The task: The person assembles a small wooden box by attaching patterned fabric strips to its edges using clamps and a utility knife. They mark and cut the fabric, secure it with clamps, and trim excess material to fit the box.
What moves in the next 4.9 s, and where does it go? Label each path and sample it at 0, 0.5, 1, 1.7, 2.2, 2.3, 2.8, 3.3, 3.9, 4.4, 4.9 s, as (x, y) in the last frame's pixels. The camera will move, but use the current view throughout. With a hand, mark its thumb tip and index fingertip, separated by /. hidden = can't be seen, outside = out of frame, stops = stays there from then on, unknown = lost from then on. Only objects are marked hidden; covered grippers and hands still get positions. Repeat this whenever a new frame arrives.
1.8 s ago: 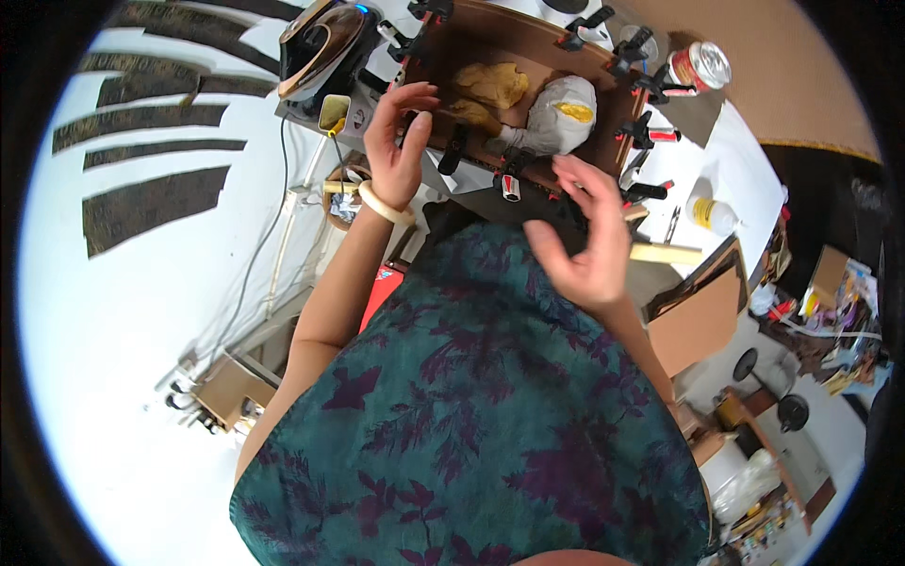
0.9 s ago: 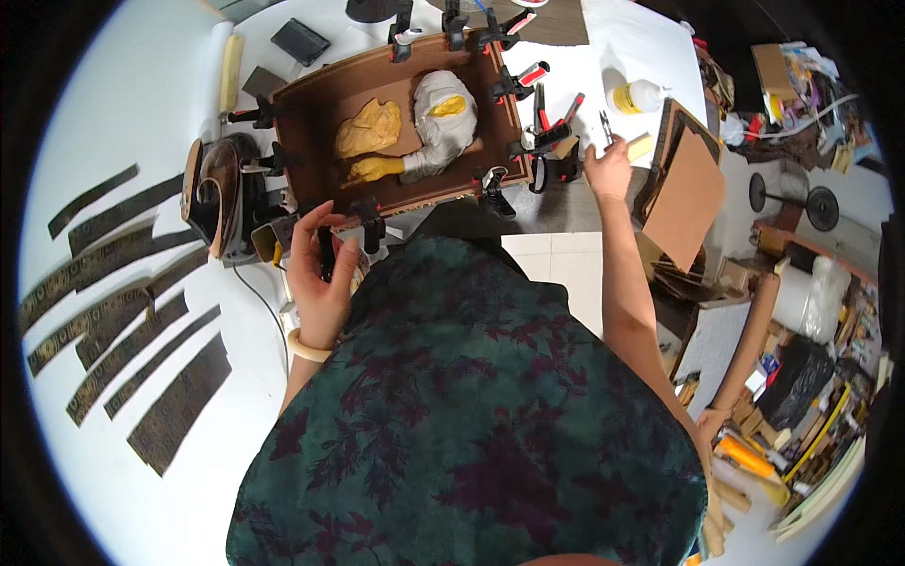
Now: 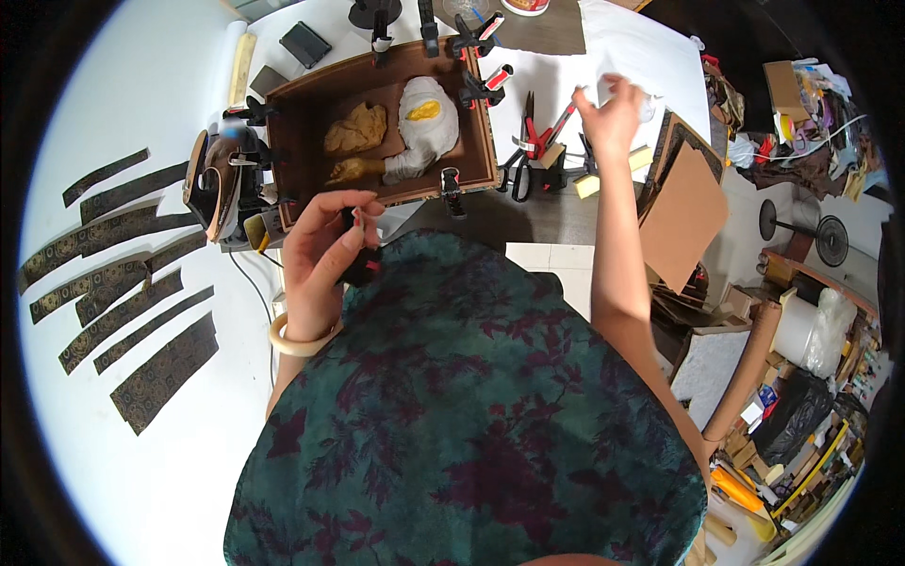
black spring clamp with red tips: (257, 195) (257, 195) (257, 195) (257, 195) (257, 195) (257, 195) (252, 190) (529, 111) hidden hidden hidden
black spring clamp with red tips: (361, 255) (499, 203) (581, 130) hidden hidden hidden hidden hidden hidden hidden hidden
black spring clamp with red tips: (396, 192) (396, 192) (338, 208) (565, 127) hidden hidden hidden hidden hidden hidden hidden
black spring clamp with red tips: (451, 191) (451, 191) (451, 191) (595, 123) hidden hidden hidden hidden hidden hidden hidden
black spring clamp with red tips: (485, 88) (485, 88) (485, 88) (485, 88) (471, 63) (499, 78) (545, 103) hidden hidden hidden hidden
black spring clamp with red tips: (474, 37) (474, 37) (474, 37) (474, 37) (474, 37) (474, 37) (474, 37) (516, 4) (515, 83) hidden hidden
black spring clamp with red tips: (428, 28) (428, 28) (428, 28) (428, 28) (428, 28) (428, 28) (428, 28) (428, 28) (416, 8) (588, 84) hidden
black spring clamp with red tips: (382, 34) (382, 34) (382, 34) (382, 34) (382, 34) (382, 34) (382, 34) (382, 34) (383, 20) (540, 63) hidden
black spring clamp with red tips: (611, 93) (605, 137) hidden hidden hidden hidden hidden hidden hidden hidden hidden
left hand: (360, 229)/(372, 192) (461, 152)/(494, 123) (334, 214)/(317, 185) (577, 145)/(561, 118) (242, 186)/(233, 180) (242, 180)/(249, 169) (250, 163)/(261, 188) (554, 119)/(545, 97) (380, 5)/(387, 11) (556, 54)/(548, 48) (279, 123)/(248, 136)
right hand: (575, 100)/(605, 85) (473, 235)/(502, 142) (547, 141)/(558, 119) (592, 123)/(616, 115) (470, 71)/(512, 73) (492, 60)/(532, 65) (535, 62)/(580, 58) outside/(558, 2) outside/(424, 2) (575, 69)/(595, 73) (228, 98)/(238, 111)

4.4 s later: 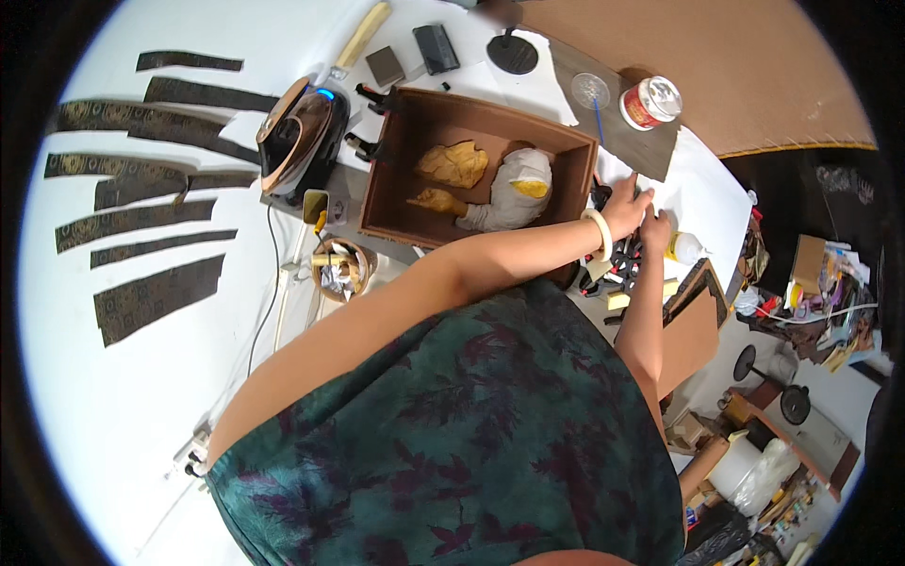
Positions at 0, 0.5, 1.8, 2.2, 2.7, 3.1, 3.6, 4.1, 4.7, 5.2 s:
gray and yellow carved figurine: (519, 190) (519, 190) (517, 189) (522, 193) (523, 198) (518, 202) (565, 196) (685, 182) (665, 172) (671, 169)
black spring clamp with red tips: (362, 146) (381, 135) hidden hidden hidden hidden hidden hidden hidden hidden
left hand: (649, 192)/(644, 182) (409, 126)/(374, 119) (450, 197)/(448, 173) (467, 212)/(473, 204) (464, 215)/(470, 214) (456, 224)/(473, 215) (492, 222)/(502, 212) (577, 3)/outside (409, 73)/(410, 58) (424, 155)/(424, 139)
right hand: (647, 199)/(658, 207) (373, 69)/(371, 86) (511, 194)/(556, 162) (506, 203)/(556, 175) (512, 204)/(557, 179) (506, 210)/(555, 179) (567, 211)/(620, 179) (697, 187)/(716, 194) (671, 165)/(692, 169) (674, 136)/(695, 130)

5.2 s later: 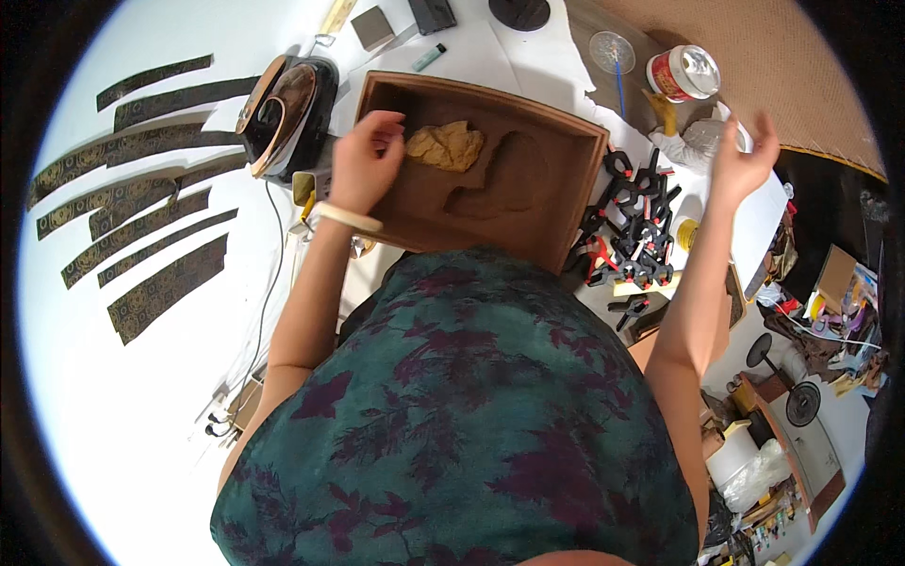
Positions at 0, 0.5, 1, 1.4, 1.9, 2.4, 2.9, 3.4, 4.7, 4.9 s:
fabric-covered box with brown lining: (478, 173) (478, 173) (466, 174) (471, 174) (470, 170) (469, 177) (450, 178) (442, 169) (476, 171) (469, 175)
yellow carved stone: (445, 146) (436, 145) (474, 179) (648, 119) (595, 86) (595, 97) stops
left hand: (396, 139)/(395, 120) (362, 153)/(345, 131) (367, 161)/(359, 140) (363, 158)/(354, 145) (362, 157)/(349, 148) (370, 152)/(353, 149) (354, 140)/(353, 139) (372, 143)/(375, 131) (387, 140)/(378, 131) (379, 141)/(371, 131)
right hand: (711, 118)/(739, 115) (451, 168)/(448, 122) (484, 205)/(515, 157) (630, 137)/(669, 126) (585, 105)/(616, 81) (570, 198)/(600, 203) (516, 179)/(541, 173) (415, 139)/(418, 137) (579, 208)/(604, 209) (577, 207)/(594, 213)

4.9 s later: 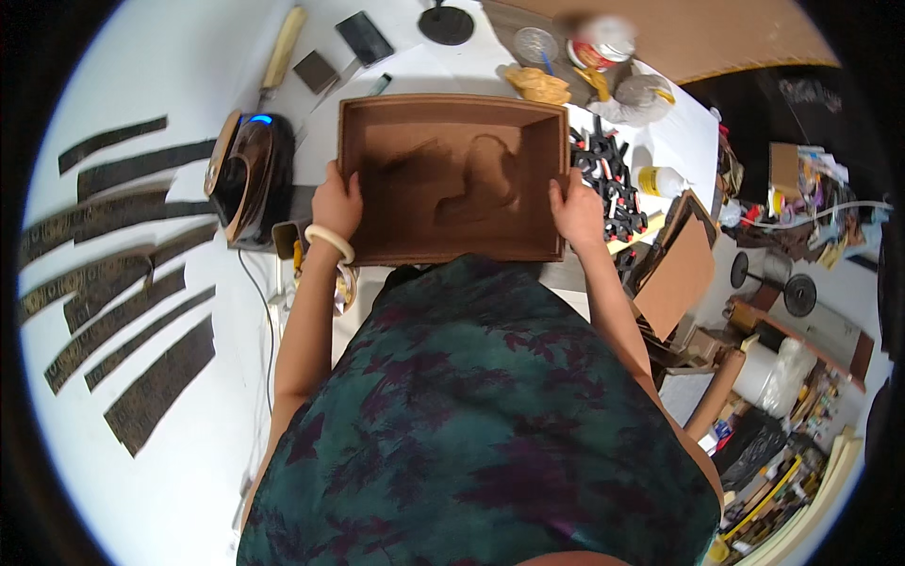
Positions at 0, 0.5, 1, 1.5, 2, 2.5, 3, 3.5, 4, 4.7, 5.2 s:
fabric-covered box with brown lining: (452, 180) (456, 178) (454, 183) (434, 190) (428, 197) (425, 200) (423, 198) (438, 181) (458, 280) (458, 320) (454, 303)
left hand: (354, 173)/(342, 167) (351, 168)/(340, 165) (352, 162)/(337, 162) (360, 160)/(348, 158) (361, 160)/(351, 158) (364, 160)/(354, 159) (361, 160)/(352, 158) (423, 247)/(412, 240) (345, 268)/(361, 250) (588, 280)/(559, 252) (580, 275)/(566, 251)
right hand: (553, 182)/(568, 183) (550, 181)/(566, 183) (536, 146)/(554, 127) (393, 93)/(390, 82) (404, 91)/(404, 80) (407, 90)/(412, 82) (419, 88)/(426, 80) (514, 114)/(529, 97) (563, 162)/(586, 161) (466, 288)/(453, 280) (464, 273)/(446, 283)

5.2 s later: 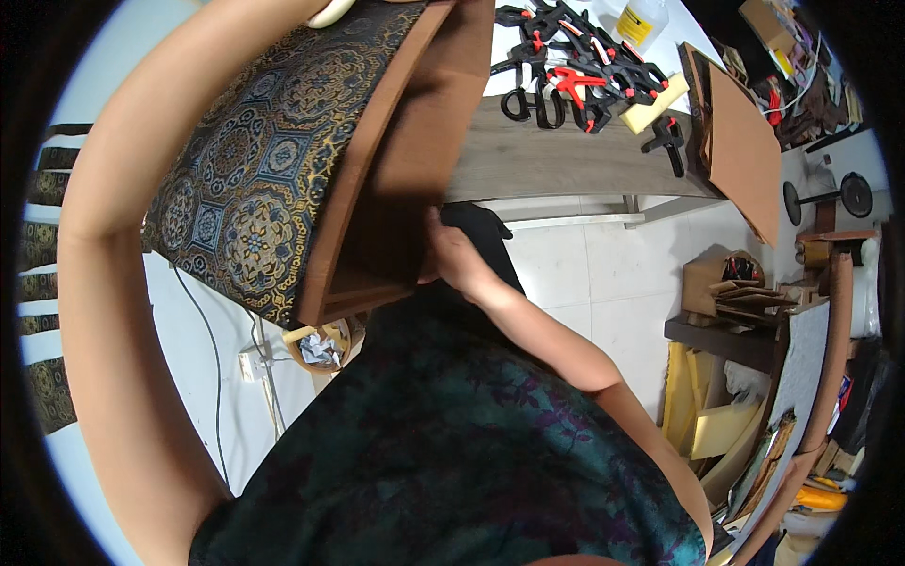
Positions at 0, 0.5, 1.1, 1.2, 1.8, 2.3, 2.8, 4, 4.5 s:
fabric-covered box with brown lining: (325, 156) (299, 157) (342, 140) (360, 132) (313, 121) (324, 113) (322, 129) stops
gray and red utility knife: hidden hidden hidden hidden hidden hidden hidden (525, 219) (502, 231)
left hand: outside (266, 453)/(294, 430) (347, 273)/(366, 247) (367, 277)/(372, 245) (289, 244)/(290, 231) (274, 251)/(292, 243) (349, 267)/(360, 260) (528, 254)/(513, 233) (466, 221)/(489, 224)
right hand: (429, 214)/(413, 244) (550, 283)/(555, 291) (589, 111)/(580, 108) (583, 73)/(577, 71) outside (515, 74)/(530, 49) (572, 46)/(580, 48) (523, 206)/(526, 205) (579, 234)/(534, 193)

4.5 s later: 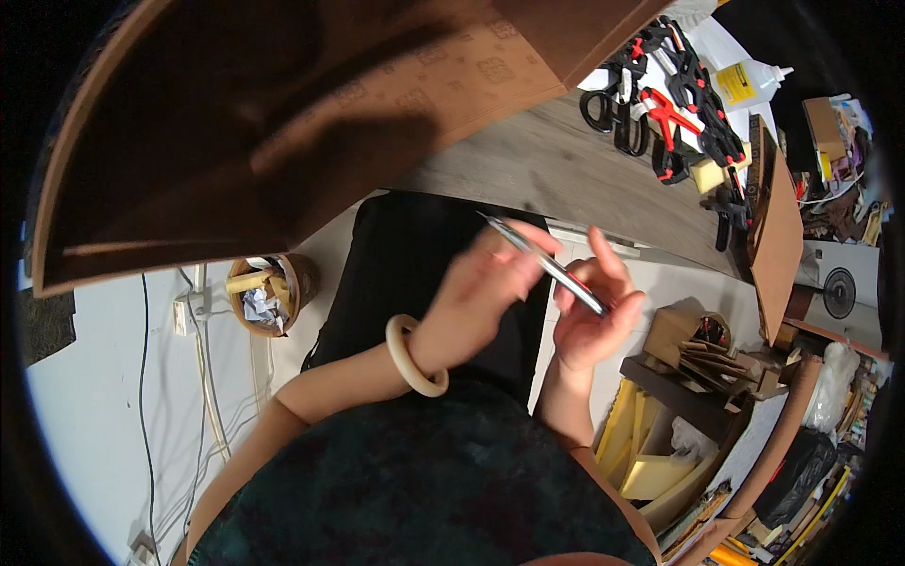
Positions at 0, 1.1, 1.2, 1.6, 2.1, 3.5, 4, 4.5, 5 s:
fabric-covered box with brown lining: (283, 113) (368, 152) (366, 156) (380, 163) (384, 163) (391, 169) stops
gray and red utility knife: (549, 265) (560, 242) (554, 243) (550, 245) (547, 245) stops
left hand: (511, 241)/(534, 250) (364, 179)/(385, 200) (370, 175)/(391, 191) (374, 175)/(402, 195) (370, 175)/(400, 195) (365, 176)/(399, 196) (367, 179)/(400, 200) stops
right hand: (648, 307)/(599, 228) (518, 189)/(539, 197) (515, 189)/(535, 199) (517, 190)/(540, 208) stops

